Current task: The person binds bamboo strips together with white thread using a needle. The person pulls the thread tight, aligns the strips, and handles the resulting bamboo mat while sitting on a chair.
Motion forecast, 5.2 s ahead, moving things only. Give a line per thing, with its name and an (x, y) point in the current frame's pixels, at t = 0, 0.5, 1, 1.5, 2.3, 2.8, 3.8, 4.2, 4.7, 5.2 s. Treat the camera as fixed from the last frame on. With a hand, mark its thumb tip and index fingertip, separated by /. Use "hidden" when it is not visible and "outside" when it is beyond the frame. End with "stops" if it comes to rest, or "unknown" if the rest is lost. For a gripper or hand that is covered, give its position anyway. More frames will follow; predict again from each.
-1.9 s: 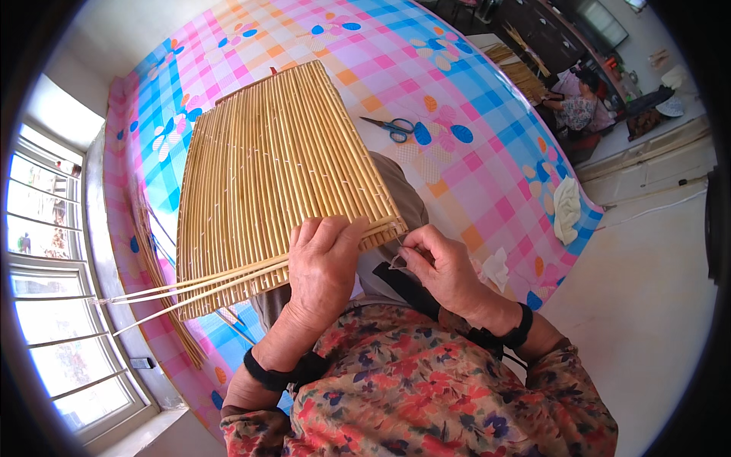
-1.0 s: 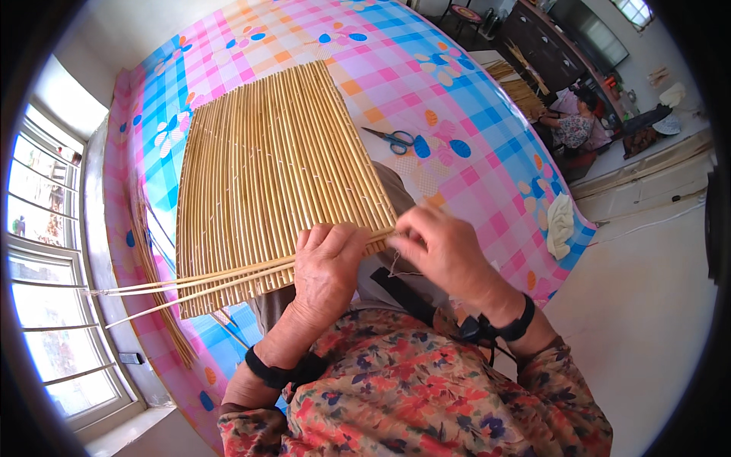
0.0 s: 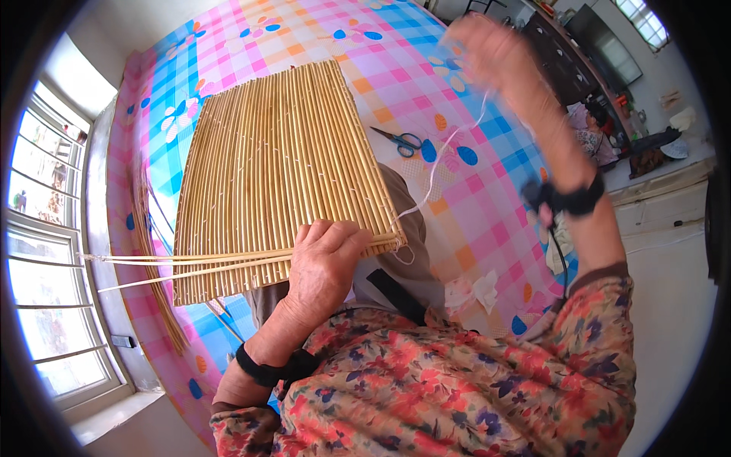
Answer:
bamboo mat: (276, 181) (281, 181) (283, 178) (283, 177) (290, 175) (290, 170) (292, 174) (300, 171) stops
bunch of thin bamboo strips: (234, 262) (237, 259) (236, 261) (237, 258) (242, 257) (242, 264) (243, 261) (252, 258) stops
needle with white thread: (440, 154) (407, 213) (437, 193) (382, 208) (419, 141) (402, 141) (407, 186) (393, 225) stops
left hand: (353, 250)/(367, 234) (356, 249)/(369, 233) (355, 254)/(369, 233) (354, 252)/(367, 233) (353, 254)/(368, 236) (354, 260)/(370, 239) (347, 269)/(365, 245) (342, 272)/(358, 246) stops
right hand: (459, 59)/(451, 46) (419, 219)/(420, 213) (458, 183)/(459, 180) (401, 230)/(387, 224) (454, 42)/(438, 44) (407, 41)/(403, 46) (393, 134)/(385, 140) (398, 226)/(396, 220) (402, 245)/(398, 237) (405, 247)/(406, 236)

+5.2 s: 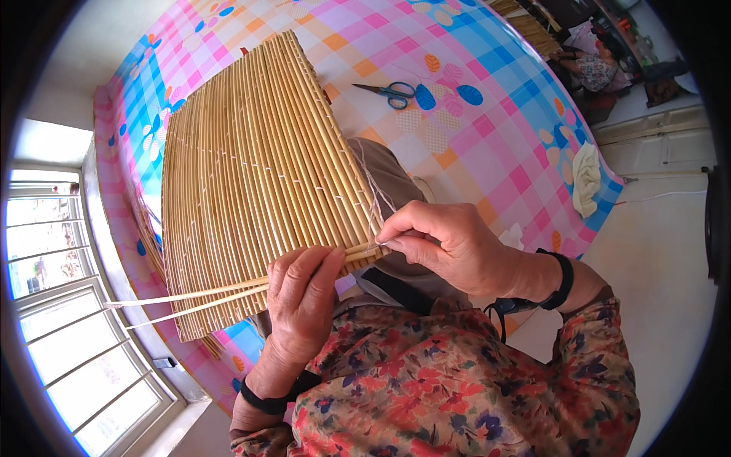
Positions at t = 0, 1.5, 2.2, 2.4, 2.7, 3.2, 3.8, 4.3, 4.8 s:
needle with white thread: (376, 226) (374, 233) (366, 225) (364, 226) (363, 223) (366, 217) (391, 218) (382, 240) (395, 241)
left hand: (326, 278)/(338, 249) (336, 270)/(346, 245) (339, 268)/(348, 241) (342, 270)/(352, 242) (342, 270)/(355, 242) (346, 271)/(355, 242) (355, 273)/(356, 245) (356, 281)/(358, 251) (359, 285)/(357, 250)
right hand: (392, 246)/(391, 233) (385, 237)/(378, 229) (377, 222)/(379, 216) (380, 226)/(380, 218) (380, 224)/(379, 215) (380, 217)/(379, 211) (400, 213)/(396, 206) (403, 238)/(393, 227) (422, 244)/(399, 229)

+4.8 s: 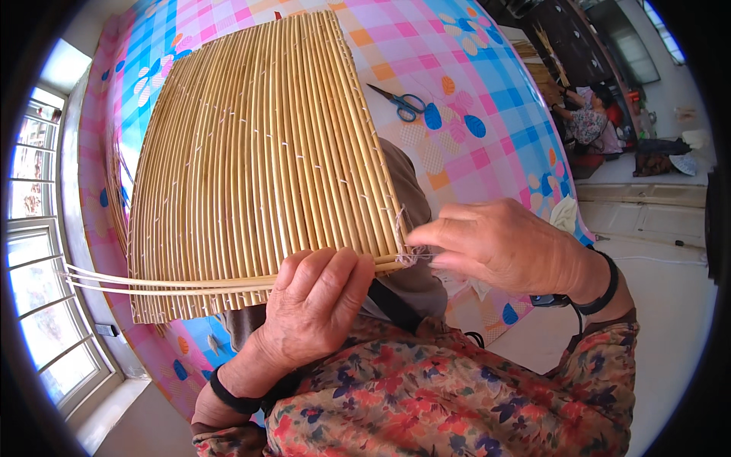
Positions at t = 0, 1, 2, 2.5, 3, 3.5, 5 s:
bamboo mat: (257, 163) (249, 165) (250, 165) (250, 163) (247, 165) (248, 167) (270, 155)
needle with white thread: (408, 254) (526, 170) (404, 251) (403, 251) (401, 250) (402, 253) (395, 235)
left hand: (352, 292)/(362, 255) (352, 291)/(366, 255) (352, 296)/(364, 258) (352, 297)/(365, 259) (351, 294)/(363, 259) (350, 300)/(363, 259) (327, 287)/(342, 265)

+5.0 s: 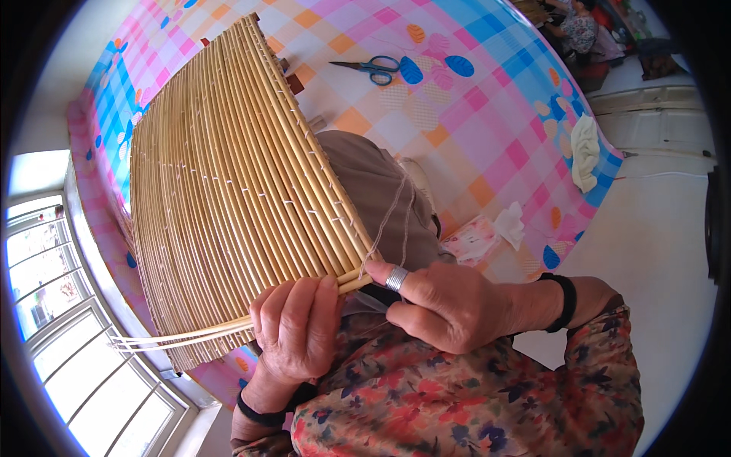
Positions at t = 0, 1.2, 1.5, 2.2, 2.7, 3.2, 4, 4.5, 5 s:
bamboo mat: (228, 194) (223, 208) (222, 209) (220, 205) (218, 210) (216, 208) (198, 231) (200, 234) (210, 224)
bunch of thin bamboo strips: (228, 327) (229, 327) (230, 325) (231, 324) (227, 323) (226, 322) (204, 333) (202, 353) (205, 356)
needle with white thread: (383, 228) (384, 255) (385, 254) (388, 257) hidden hidden (365, 281) (367, 336) (368, 332)
left hand: (329, 297)/(329, 279) (351, 302)/(348, 266) (352, 300)/(349, 266) (354, 302)/(351, 267) (353, 302)/(350, 267) (355, 295)/(353, 265) (342, 311)/(335, 283) (335, 338)/(328, 316) (332, 338)/(331, 322)
right hand: (402, 316)/(409, 305) (422, 265)/(403, 258) (423, 263)/(407, 255) (432, 267)/(423, 257) (418, 263)/(417, 252) (417, 262)/(415, 252) (396, 270)/(387, 261) (391, 314)/(375, 305) (454, 307)/(426, 295)

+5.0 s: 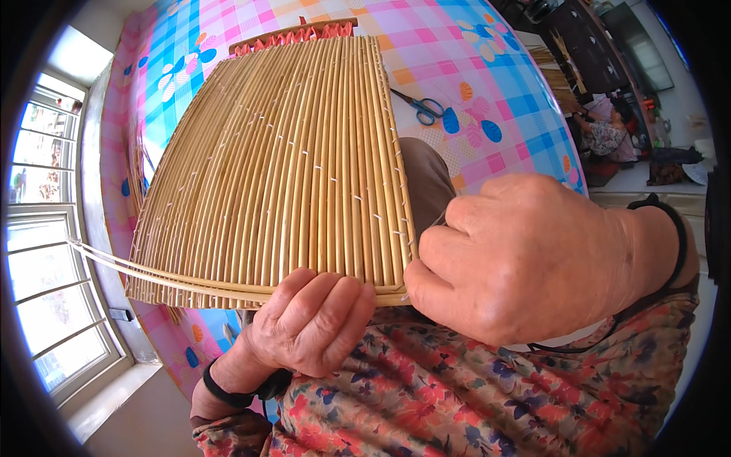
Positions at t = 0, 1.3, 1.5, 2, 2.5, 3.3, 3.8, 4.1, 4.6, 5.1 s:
bamboo mat: (283, 169) (268, 189) (267, 193) (264, 184) stops
bunch of thin bamboo strips: (217, 289) (223, 275) (219, 272) (222, 263) (227, 260) (225, 254) (222, 264) (223, 266) (227, 262) (231, 261)
needle with white thread: (405, 295) (418, 276) (420, 273) (415, 273) (413, 275) (416, 269) (418, 272) (420, 273) (422, 275) (424, 277)
left hand: (351, 307)/(361, 288) (358, 297)/(373, 271) (361, 295)/(376, 270) (364, 291)/(378, 269) (370, 290)/(381, 268) (370, 286)/(382, 263) (364, 298)/(379, 270) (359, 300)/(374, 274) (368, 292)/(383, 271) (369, 295)/(385, 272)
right hand: (476, 286)/(462, 270) (475, 246)/(466, 242) (471, 244)/(462, 244) (457, 256)/(453, 251) (453, 264)/(462, 258) (455, 257)/(459, 252) (432, 272)/(436, 266) (450, 272)/(456, 265) (462, 263)/(462, 253) (461, 268)/(459, 257)

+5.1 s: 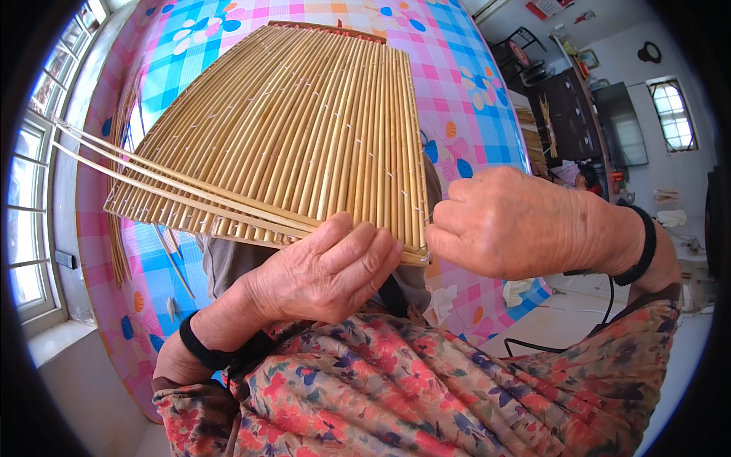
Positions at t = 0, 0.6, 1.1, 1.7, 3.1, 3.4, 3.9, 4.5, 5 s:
bamboo mat: (297, 135) (296, 133) (293, 130) (296, 126) (332, 128) (331, 128) (332, 130) (337, 128) (331, 128)
needle with white thread: (428, 251) (425, 252) (434, 236) (447, 214) (418, 263) (422, 260) (420, 240) (424, 232) (421, 231)
left hand: (363, 270)/(388, 246) (363, 269)/(386, 246) (359, 279)/(389, 242) (353, 274)/(382, 240) (344, 280)/(370, 249) (348, 281)/(375, 248) (353, 271)/(375, 241) (355, 278)/(386, 245) (355, 274)/(383, 248)
right hand: (462, 246)/(462, 235) (460, 246)/(463, 237) (442, 252)/(444, 245) (488, 183)/(495, 176) (421, 275)/(423, 256) (428, 261)/(442, 250) (422, 244)/(440, 234) (427, 243)/(435, 232) (423, 238)/(430, 227)

